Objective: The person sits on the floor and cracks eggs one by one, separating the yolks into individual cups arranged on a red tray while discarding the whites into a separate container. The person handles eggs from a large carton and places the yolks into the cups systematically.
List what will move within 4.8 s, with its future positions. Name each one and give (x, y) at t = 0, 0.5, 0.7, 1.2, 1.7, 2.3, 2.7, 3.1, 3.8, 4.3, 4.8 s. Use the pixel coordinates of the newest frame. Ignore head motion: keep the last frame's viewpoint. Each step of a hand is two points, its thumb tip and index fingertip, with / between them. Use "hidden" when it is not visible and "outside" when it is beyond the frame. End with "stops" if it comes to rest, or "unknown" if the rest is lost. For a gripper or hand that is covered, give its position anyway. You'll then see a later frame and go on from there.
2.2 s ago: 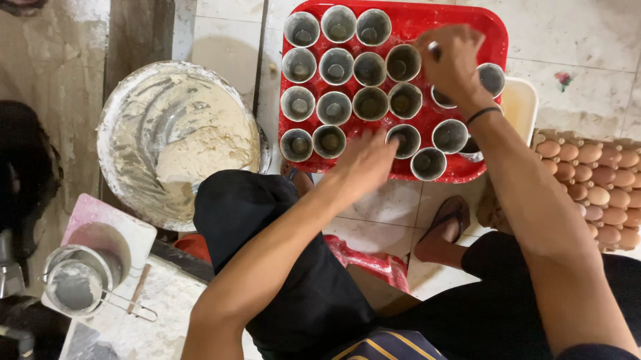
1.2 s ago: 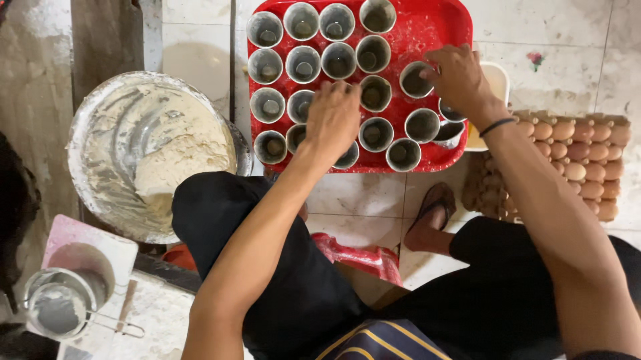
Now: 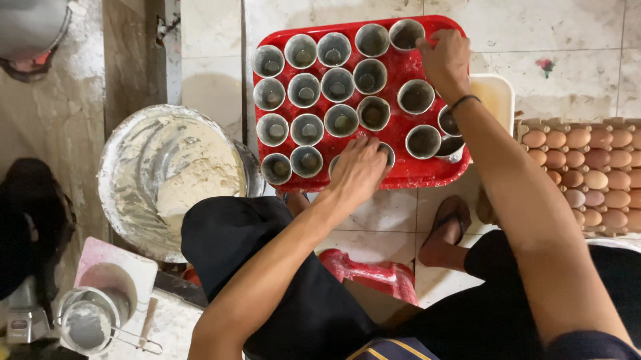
small metal cup: (416, 96) (406, 77) (402, 70) stops
small metal cup: (423, 141) (423, 141) (423, 141) (408, 108) (401, 105) stops
small metal cup: (454, 80) (454, 80) (454, 80) (454, 80) (454, 80) (454, 80) (454, 80) (437, 93) stops
small metal cup: (452, 120) (452, 120) (452, 120) (452, 120) (452, 120) (450, 119) (441, 150) stops
small metal cup: (451, 148) (451, 148) (451, 148) (451, 148) (431, 152) (395, 135) (401, 134) (399, 144) stops
brown egg: (531, 215) (531, 215) (531, 215) (531, 215) (531, 215) (531, 215) (531, 215) (531, 215) (531, 215) (540, 192) (515, 203)
brown egg: (532, 196) (532, 196) (532, 196) (532, 196) (532, 196) (532, 196) (532, 196) (532, 196) (532, 196) (529, 194) (483, 177)
left hand: (388, 168)/(379, 160) (384, 160)/(375, 154) (365, 160)/(368, 158) (358, 152)/(357, 142) (359, 149)/(356, 139) (362, 158)/(360, 150) (402, 147)/(403, 135) (417, 165)/(415, 157) (381, 175)/(366, 153) (451, 206)/(455, 191) (414, 207)/(416, 203)
right hand: (419, 40)/(439, 57) (412, 63)/(426, 84) (428, 92)/(428, 101) (417, 96)/(422, 96) (443, 149)/(453, 146) (461, 128)/(470, 125) (472, 123)/(482, 118) (455, 100)/(454, 98) (484, 157)/(480, 153) (511, 191)/(541, 179) (471, 158)/(468, 169)

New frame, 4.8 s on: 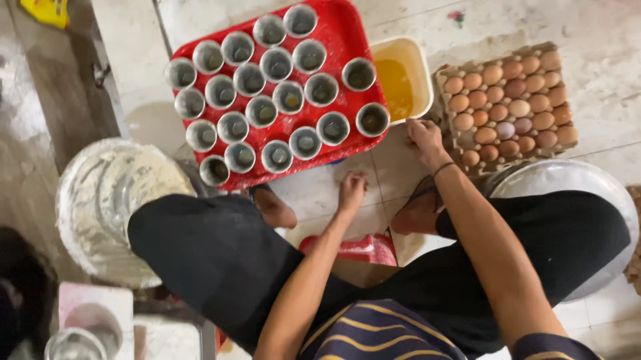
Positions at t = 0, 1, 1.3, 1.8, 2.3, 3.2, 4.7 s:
white plastic container: (397, 81) (385, 121) (386, 124) (408, 121) stops
brown egg: (417, 134) (396, 168) (410, 157) (426, 153) (435, 153) (449, 135) (470, 114)
left hand: (364, 178)/(366, 174) (344, 167)/(344, 167) (353, 162)/(355, 161) (398, 152)/(402, 153) (401, 161)/(410, 156) (439, 140)/(448, 119) (454, 110)/(451, 89)
right hand: (406, 120)/(406, 131) (391, 154)/(391, 165) (401, 156)/(409, 147) (417, 154)/(427, 139) (424, 155)/(430, 135) (450, 126)/(445, 120) (464, 121)/(472, 100)

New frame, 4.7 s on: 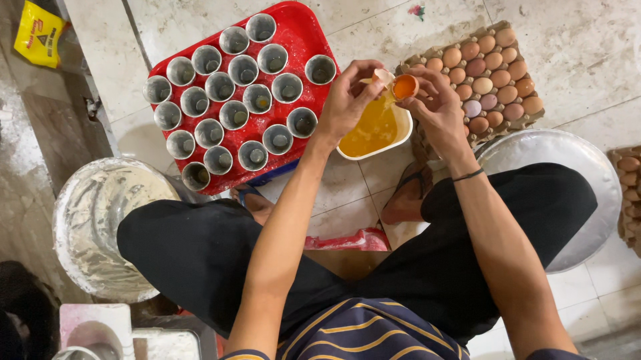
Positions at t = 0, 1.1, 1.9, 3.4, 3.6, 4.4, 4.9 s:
brown egg: (404, 88) (404, 88) (343, 110) (440, 122) stops
light brown egg: (428, 102) (428, 102) (428, 102) (428, 102) (428, 102) (408, 128) (402, 129)
left hand: (384, 84)/(384, 68) (388, 137)/(393, 95) (320, 111)/(308, 100) (373, 157)/(377, 144) (370, 157)/(375, 144) (364, 155)/(370, 145) (374, 147)/(380, 134)
right hand: (402, 96)/(406, 76) (404, 99)/(409, 82) (347, 119)/(338, 101) (438, 145)/(463, 113) (450, 138)/(455, 131) (401, 133)/(405, 115) (390, 132)/(396, 113)

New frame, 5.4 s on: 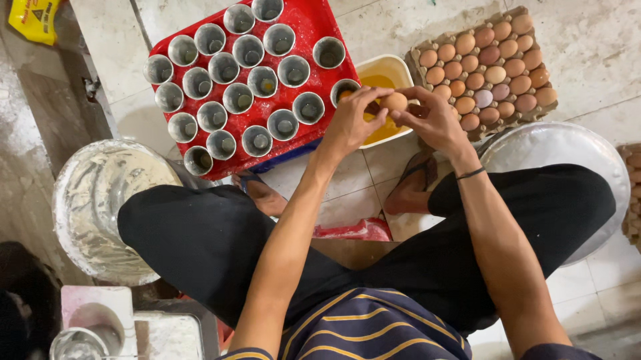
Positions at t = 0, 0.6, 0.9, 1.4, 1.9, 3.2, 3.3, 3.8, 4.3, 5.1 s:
light brown egg: (395, 102) (395, 95) (397, 96) (400, 93) (407, 85) (322, 108) (312, 109) (307, 100) (376, 84) (451, 128)
left hand: (388, 110)/(394, 88) (387, 103)/(391, 86) (393, 103)/(394, 80) (396, 103)/(399, 86) (372, 91)/(370, 61) (284, 101)/(276, 93) (282, 104)/(272, 94) (287, 99)/(279, 90) (335, 100)/(334, 70) (348, 113)/(348, 85)
right hand: (392, 117)/(394, 94) (395, 107)/(395, 81) (395, 108)/(397, 81) (397, 102)/(398, 84) (407, 91)/(409, 71) (316, 117)/(319, 99) (307, 120)/(307, 97) (303, 105)/(311, 95) (376, 100)/(382, 80) (463, 125)/(480, 121)

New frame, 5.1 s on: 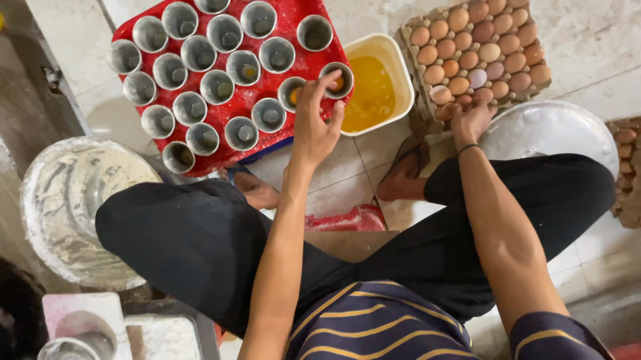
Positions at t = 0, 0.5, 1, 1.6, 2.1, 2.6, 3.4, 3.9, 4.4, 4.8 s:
reddish brown egg: (464, 102) (467, 100) (402, 102) (401, 107) (386, 95) (388, 88) (403, 75) (406, 66) (412, 61) (423, 56)
left hand: (341, 102)/(340, 71) (343, 104)/(344, 72) (341, 104)/(342, 74) (343, 105)/(345, 75) (370, 113)/(379, 86) (383, 98)/(387, 84) (395, 88)/(397, 69) (397, 79)/(404, 49) (395, 70)/(410, 41) (379, 68)/(382, 42)
right hand: (456, 106)/(473, 101) (468, 98)/(481, 100) (398, 107)/(403, 85) (406, 113)/(397, 99) (391, 91)/(386, 87) (389, 82)/(398, 81) (403, 87)/(399, 58) (406, 77)/(404, 50) (414, 69)/(416, 43) (426, 67)/(425, 40)

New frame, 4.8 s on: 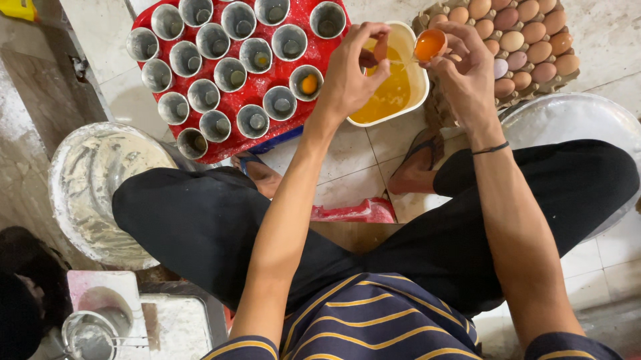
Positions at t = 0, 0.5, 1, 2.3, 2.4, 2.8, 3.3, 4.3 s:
reddish brown egg: (431, 46) (421, 42) (311, 72) (309, 79) (336, 73) (484, 59) (480, 87) (483, 97)
tan egg: (474, 78) (474, 78) (474, 78) (474, 78) (474, 78) hidden hidden (427, 95)
left hand: (386, 58)/(390, 31) (335, 64)/(324, 35) (256, 70)/(236, 46) (296, 87)/(290, 57) (325, 82)/(321, 48) (444, 88)/(454, 33) (387, 148)/(395, 132) (369, 129)/(372, 110)
right hand: (435, 58)/(434, 29) (429, 56)/(425, 30) (314, 79)/(310, 57) (316, 73)/(316, 64) (344, 73)/(342, 62) (497, 62)/(492, 46) (471, 79)/(475, 72) (423, 100)/(429, 77)

